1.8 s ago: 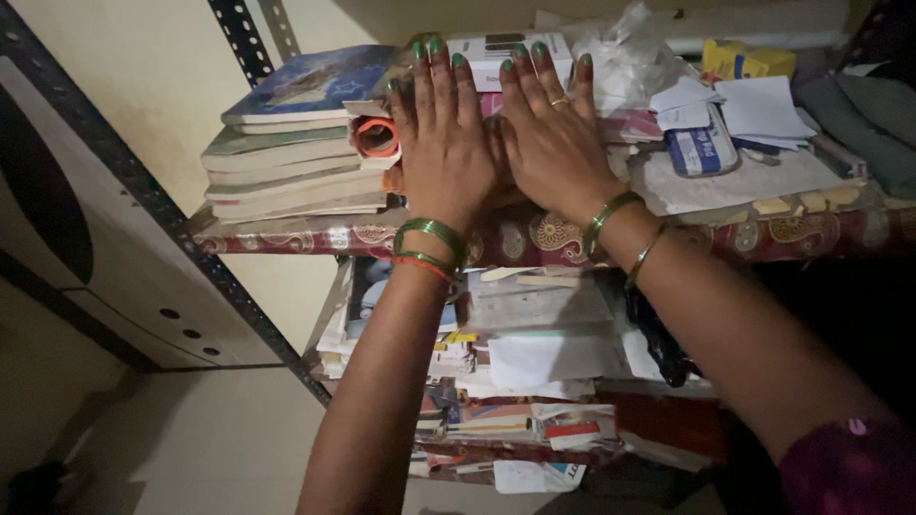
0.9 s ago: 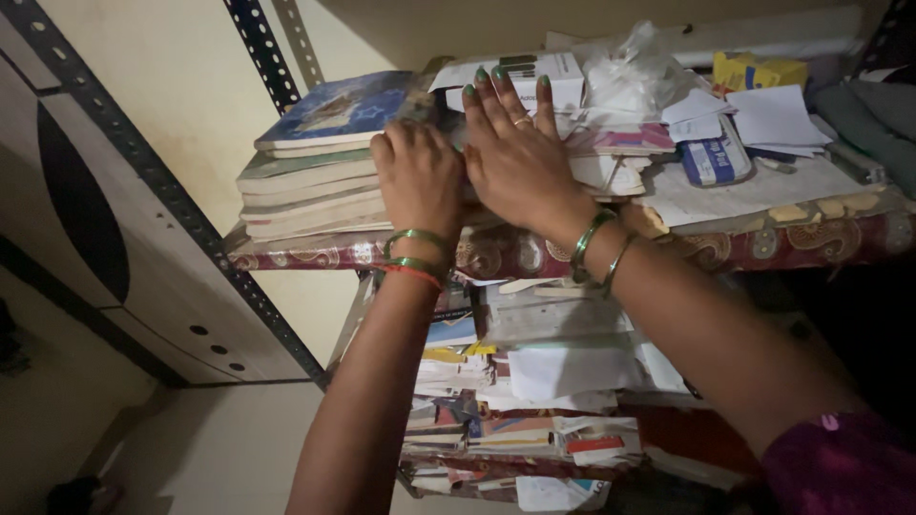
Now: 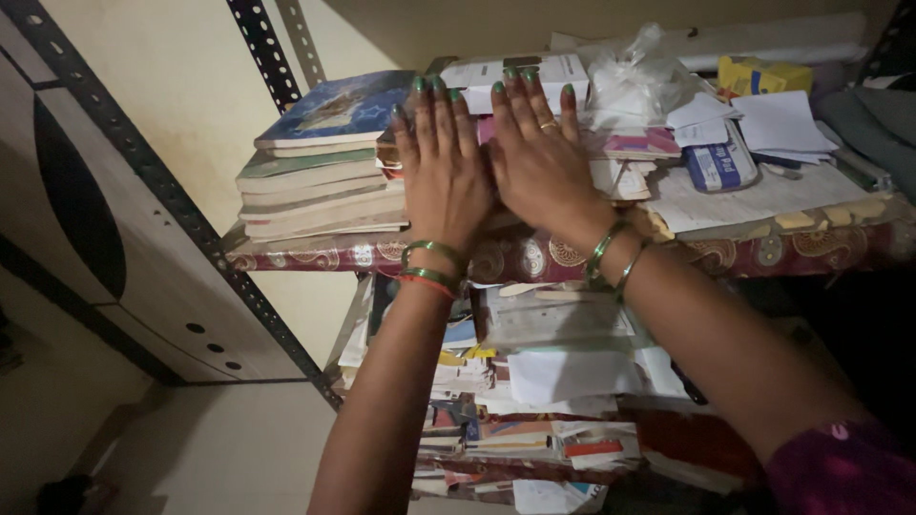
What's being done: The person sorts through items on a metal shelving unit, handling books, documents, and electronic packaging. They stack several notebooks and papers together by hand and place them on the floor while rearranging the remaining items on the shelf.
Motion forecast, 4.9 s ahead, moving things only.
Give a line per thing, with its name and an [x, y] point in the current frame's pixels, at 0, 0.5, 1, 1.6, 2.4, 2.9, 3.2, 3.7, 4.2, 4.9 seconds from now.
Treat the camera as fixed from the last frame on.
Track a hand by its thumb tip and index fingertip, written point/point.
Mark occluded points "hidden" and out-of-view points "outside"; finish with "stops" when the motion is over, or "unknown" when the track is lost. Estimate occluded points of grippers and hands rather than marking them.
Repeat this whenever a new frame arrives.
long dark box with orange roll inside: [406, 112] [406, 112] [406, 112] [406, 112] [429, 107] [433, 128] [412, 137] [380, 160] [357, 175] [431, 169]
white Samsung charger box: [512, 80] [512, 80] [512, 80] [512, 80] [512, 80] [512, 80] [512, 80] [512, 80] [508, 91] [534, 97]
left hand: [481, 144]/[451, 96] [503, 140]/[476, 92] [471, 131]/[429, 98] [442, 142]/[412, 104] [423, 154]/[419, 137] [447, 171]/[423, 123] [341, 136]/[388, 156] [363, 144]/[380, 139] [358, 171]/[377, 159] [428, 157]/[425, 125]
right hand: [494, 146]/[501, 89] [520, 139]/[533, 78] [484, 133]/[490, 72] [476, 141]/[486, 71] [475, 164]/[455, 86] [434, 164]/[437, 108] [409, 184]/[405, 121] [410, 261]/[405, 204] [474, 139]/[506, 77] [485, 108]/[489, 105]

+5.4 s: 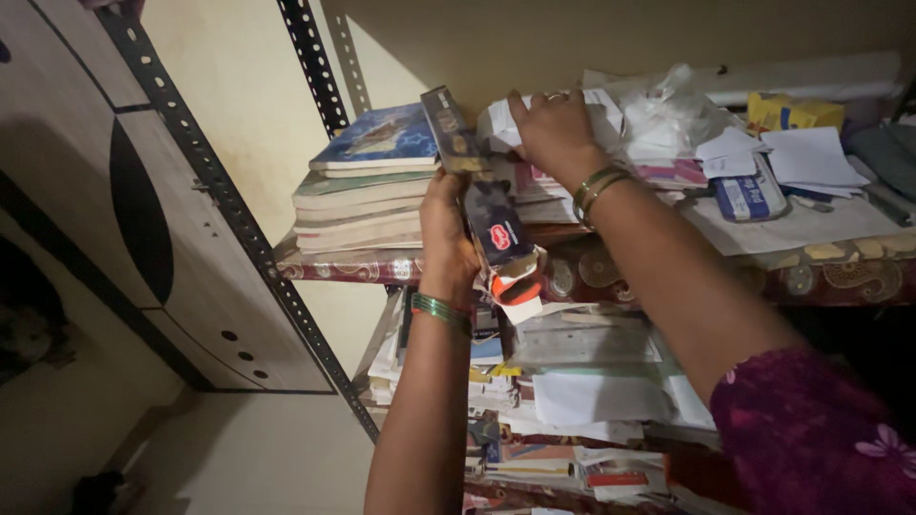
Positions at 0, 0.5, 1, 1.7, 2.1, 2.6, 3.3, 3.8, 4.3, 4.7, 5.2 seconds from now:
long dark box with orange roll inside: [479, 192] [483, 200] [485, 194] [506, 246] [495, 234] [447, 246] [418, 274] [379, 297] outside [407, 442] [446, 383]
white Samsung charger box: [552, 119] [559, 125] [525, 97] [502, 156] [482, 138] [447, 141] [416, 162] [375, 194] [368, 351] [415, 452] [451, 330]
blue notebook: [378, 137] [378, 137] [378, 137] [378, 137] [378, 137] hidden hidden hidden [404, 147] [401, 152] [396, 149]
left hand: [464, 176]/[468, 152] [464, 183]/[464, 164] [464, 180]/[456, 149] [366, 176]/[441, 144] [415, 143]/[430, 130] [362, 145]/[396, 129] [334, 174]/[363, 157] [305, 202]/[338, 175] [279, 378]/[285, 379] [365, 442]/[380, 430] [415, 328]/[435, 320]
right hand: [520, 144]/[520, 102] [514, 138]/[511, 111] [503, 122]/[515, 103] [561, 181]/[528, 154] [578, 157]/[561, 55] [442, 204]/[437, 154] [432, 192]/[429, 158] [428, 189]/[425, 163] [460, 178]/[453, 154] stops

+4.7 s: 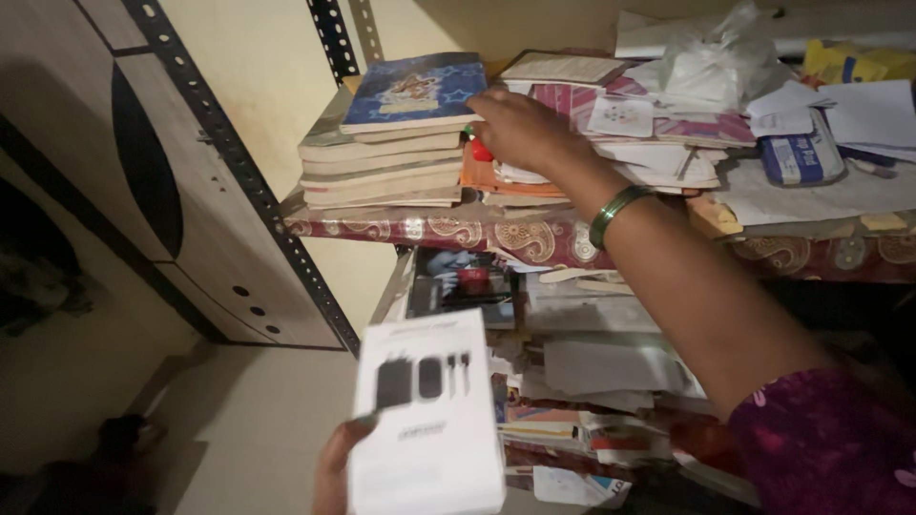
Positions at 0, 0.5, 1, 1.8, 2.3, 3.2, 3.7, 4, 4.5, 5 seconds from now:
long dark box with orange roll inside: [416, 407] [457, 344] [441, 320] [426, 292] [428, 281] [426, 291] [425, 300] stops
white Samsung charger box: [426, 415] [465, 291] [474, 278] [487, 282] [496, 276] [486, 278] stops
blue notebook: [417, 92] [411, 87] [413, 87] [407, 90] [404, 88] [401, 87] [402, 87] [395, 86] [403, 90] [407, 93]
left hand: [374, 403]/[390, 390] [426, 288]/[446, 280] [437, 256]/[440, 263] [464, 292]/[467, 261] [462, 289]/[464, 268] [450, 222]/[444, 239] [368, 204]/[371, 200] [402, 159]/[375, 111] [385, 137]/[383, 110] [401, 142]/[385, 115]
right hand: [476, 127]/[469, 103] [475, 125]/[469, 97] [479, 125]/[476, 99] [478, 126]/[477, 103] [473, 124]/[470, 100] [452, 136]/[467, 88] [444, 118]/[460, 111] [439, 99]/[439, 80] [498, 126]/[496, 111] [568, 323]/[565, 318]

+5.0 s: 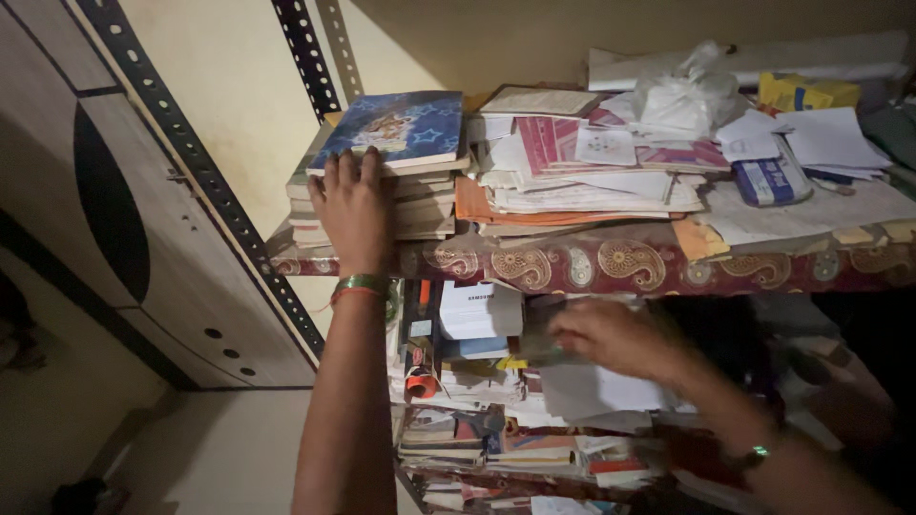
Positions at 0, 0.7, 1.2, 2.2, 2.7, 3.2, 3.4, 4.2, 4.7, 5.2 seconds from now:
blue notebook: [392, 132] [382, 132] [386, 128] [374, 130] stops
small red cap: [460, 181] [460, 181] [460, 181] [460, 181] [460, 181] [460, 181] [460, 181] [523, 301] [545, 341] hidden
small white glue bottle: hidden hidden hidden hidden hidden [454, 133] [473, 133] [551, 112] [587, 115] [606, 92]
left hand: [387, 178]/[371, 153] [481, 173]/[479, 172] [493, 153]/[484, 151] [438, 160]/[445, 148] [413, 164]/[418, 147] [447, 169]/[434, 135] [475, 147]/[466, 126] [552, 137]/[545, 117] [582, 144]/[577, 95] [608, 110]/[601, 71]
right hand: [562, 348]/[558, 343] [557, 340]/[556, 306] [557, 358]/[550, 329] [485, 162]/[475, 153] [451, 169]/[443, 155] [487, 150]/[475, 147] [494, 123]/[466, 115] [559, 319]/[554, 315] [572, 340]/[567, 328] [555, 355]/[553, 353]

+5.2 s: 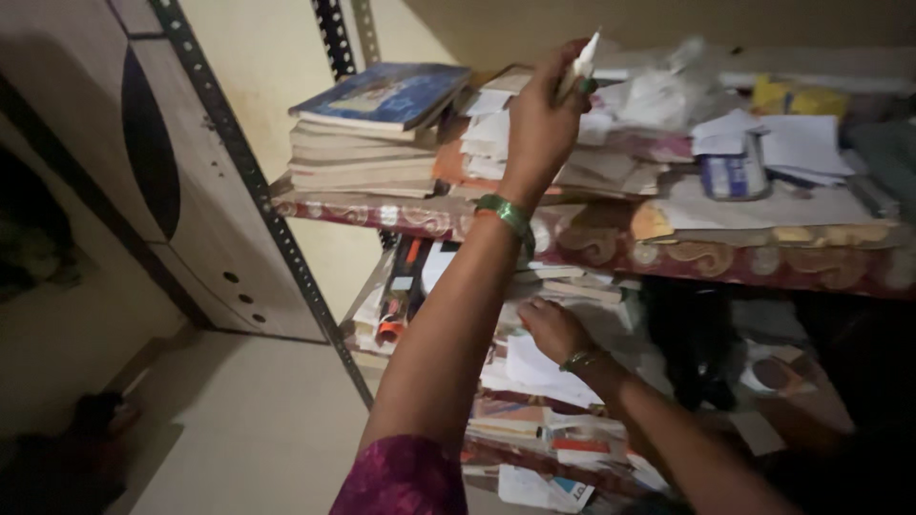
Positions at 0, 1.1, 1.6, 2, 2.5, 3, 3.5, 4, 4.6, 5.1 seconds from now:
small red cap: hidden [831, 23] outside outside outside outside outside outside outside outside
small white glue bottle: [584, 60] [776, 50] [911, 8] outside outside outside outside outside outside outside
left hand: [584, 78]/[582, 38] [769, 69]/[782, 7] [902, 27]/outside outside outside outside outside outside outside outside
right hand: [527, 320]/[526, 318] [814, 41]/[811, 5] outside unknown

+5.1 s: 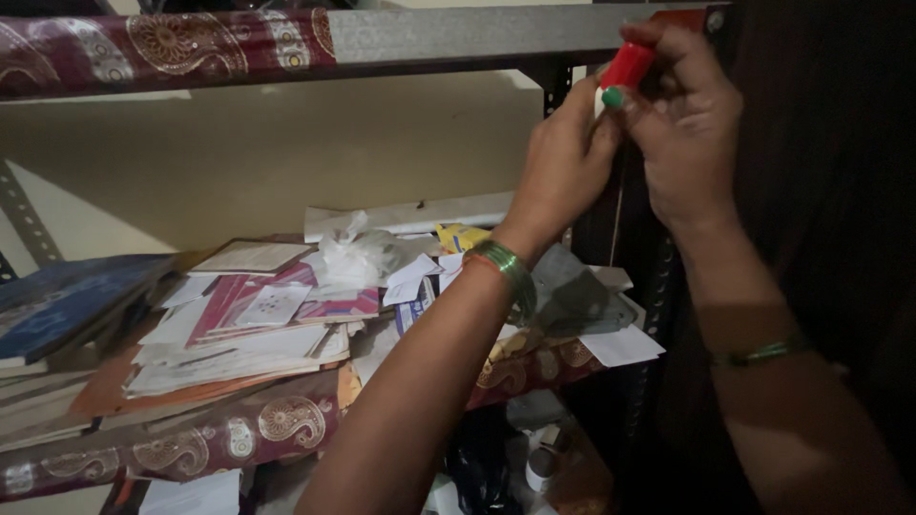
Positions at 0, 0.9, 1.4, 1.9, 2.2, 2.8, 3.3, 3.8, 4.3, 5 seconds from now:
left hand: [615, 111]/[610, 72] [600, 107]/[590, 41] [578, 114]/[574, 53] [580, 91]/[590, 24] [556, 142]/[563, 69] [328, 271]/[310, 207] [240, 338]/[204, 291] [203, 315]/[173, 272] [129, 354]/[84, 328] [134, 345]/[85, 316]
right hand: [619, 97]/[632, 42] outside [613, 17]/[606, 38] [608, 52]/[609, 34] [573, 149]/[577, 122] [347, 321]/[351, 275] [253, 395]/[251, 298] [222, 381]/[211, 286] [147, 432]/[143, 338] [162, 422]/[148, 335]

